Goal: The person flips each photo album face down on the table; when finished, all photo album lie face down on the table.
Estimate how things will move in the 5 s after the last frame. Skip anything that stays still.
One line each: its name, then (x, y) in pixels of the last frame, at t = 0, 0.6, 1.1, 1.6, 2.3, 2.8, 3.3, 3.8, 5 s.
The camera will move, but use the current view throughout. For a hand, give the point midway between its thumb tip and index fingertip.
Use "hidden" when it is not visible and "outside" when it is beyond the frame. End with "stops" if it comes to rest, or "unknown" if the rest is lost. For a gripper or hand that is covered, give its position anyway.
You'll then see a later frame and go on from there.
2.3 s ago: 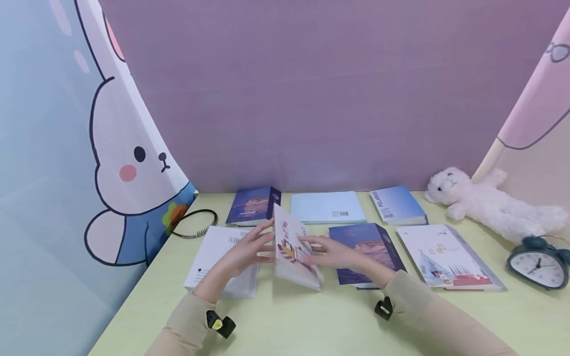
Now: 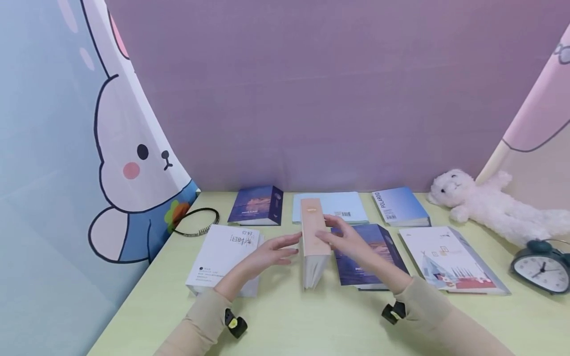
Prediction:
peach illustrated photo album: (313, 244) (313, 249) (302, 258) (298, 260) (297, 258) stops
left hand: (297, 243) (292, 249) (282, 252) (278, 251) (279, 250) (279, 252) (273, 249) (246, 237) (202, 252)
right hand: (317, 224) (323, 230) (318, 241) (314, 251) (313, 252) (314, 249) (309, 246) (285, 245) (243, 266)

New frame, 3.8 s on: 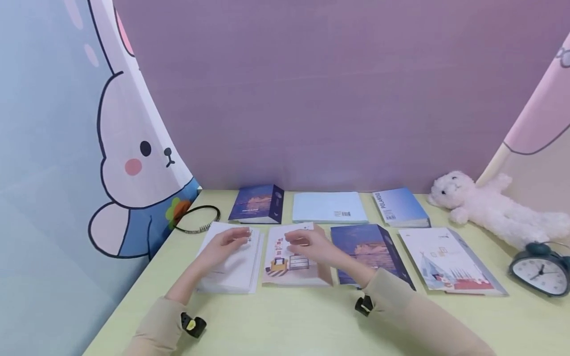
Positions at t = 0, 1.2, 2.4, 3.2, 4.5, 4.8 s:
white photo album: (228, 257) (225, 257) (213, 247) (212, 244) (233, 244) (241, 245)
left hand: (247, 235) (202, 249) (191, 227) (197, 226) (223, 238) (228, 241)
right hand: (285, 243) (243, 263) (220, 260) (217, 250) (245, 224) (247, 225)

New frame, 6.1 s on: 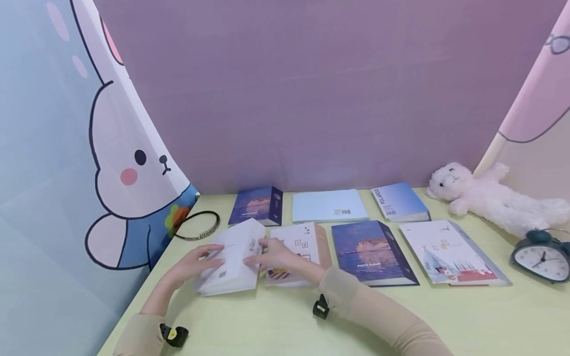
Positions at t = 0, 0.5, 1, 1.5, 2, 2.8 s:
left hand: (221, 255) (219, 257) (222, 256) (226, 250) (231, 225) (213, 218)
right hand: (249, 251) (245, 256) (248, 254) (259, 246) (322, 216) (411, 200)

